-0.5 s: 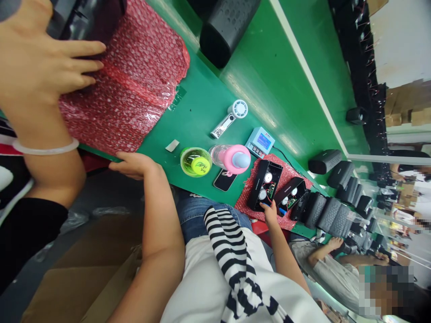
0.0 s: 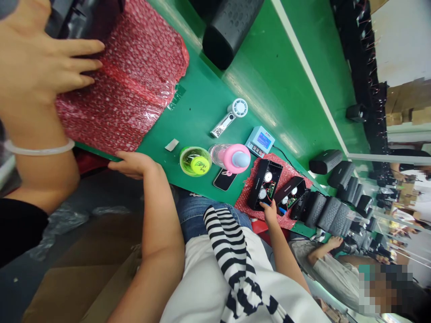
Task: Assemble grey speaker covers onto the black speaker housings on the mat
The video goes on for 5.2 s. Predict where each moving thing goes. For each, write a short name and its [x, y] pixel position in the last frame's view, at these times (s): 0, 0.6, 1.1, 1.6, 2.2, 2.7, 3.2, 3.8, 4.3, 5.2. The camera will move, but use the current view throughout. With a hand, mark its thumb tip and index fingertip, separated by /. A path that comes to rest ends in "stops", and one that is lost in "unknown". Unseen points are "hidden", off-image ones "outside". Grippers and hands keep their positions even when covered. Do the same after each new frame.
black speaker housing with two drivers: [265, 186] [264, 186] [264, 187] [278, 193] [281, 193] [281, 193] [281, 193] [277, 195] [273, 193] [273, 193]
grey speaker cover: [301, 205] [301, 205] [301, 205] [301, 205] [302, 203] [299, 203] [310, 221] [300, 208] [297, 205] [290, 201]
right hand: [261, 202]/[266, 197] [261, 202]/[264, 198] [261, 202]/[263, 198] [268, 205]/[267, 198] [304, 215]/[304, 211] [308, 211]/[306, 209] [331, 232]/[320, 222] [302, 218]/[308, 207] unknown

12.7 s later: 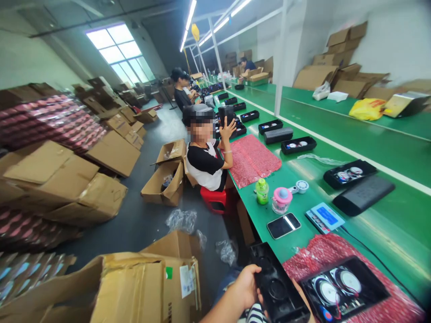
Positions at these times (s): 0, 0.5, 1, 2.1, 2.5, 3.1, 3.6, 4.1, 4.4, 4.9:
grey speaker cover: [277, 285] [295, 297] [315, 296] [347, 277] outside [350, 283] [349, 285] [350, 287] [351, 285] [358, 291]
left hand: [261, 268]/[262, 279] [277, 277]/[279, 287] [292, 267]/[296, 276] [330, 263]/[332, 255] [340, 322]/outside [350, 313]/[334, 258] [356, 317]/[339, 263] [359, 310]/[341, 262] [355, 298]/[342, 258] [369, 315]/[364, 266]

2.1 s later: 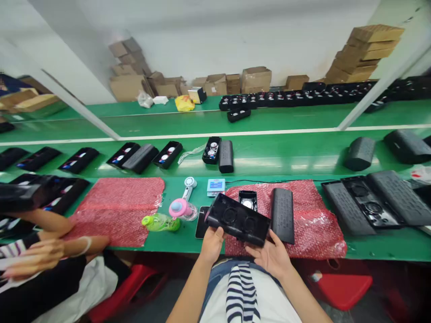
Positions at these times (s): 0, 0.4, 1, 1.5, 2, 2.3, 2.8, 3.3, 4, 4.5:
grey speaker cover: [238, 220] [258, 230] [248, 213] [249, 213] [249, 215] [249, 213] stops
left hand: [224, 228]/[225, 218] [250, 249]/[264, 243] [256, 228]/[235, 210] [259, 226]/[238, 209] [257, 221]/[238, 208] [253, 217]/[237, 205] [260, 217]/[243, 198] stops
right hand: [271, 231]/[251, 235] [267, 238]/[264, 222] [252, 234]/[257, 218] [255, 232]/[252, 221] [256, 230]/[253, 216] [270, 216]/[266, 209] [284, 217]/[285, 213] stops

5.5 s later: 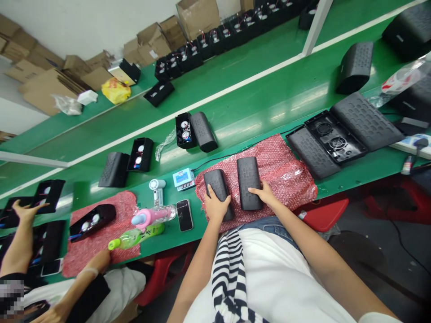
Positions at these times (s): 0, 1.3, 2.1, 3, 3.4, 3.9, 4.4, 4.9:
grey speaker cover: [249, 183] hidden [233, 208] stops
grey speaker cover: [218, 193] [211, 203] [222, 214] stops
left hand: [229, 195]/[207, 185] [219, 207]/[195, 192] [217, 221]/[202, 209] stops

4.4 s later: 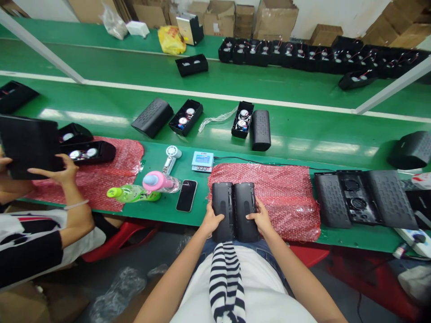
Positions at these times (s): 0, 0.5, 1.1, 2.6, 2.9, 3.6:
right hand: [248, 214]/[253, 196] [249, 214]/[253, 196] [248, 215]/[254, 197] [238, 220]/[249, 199] stops

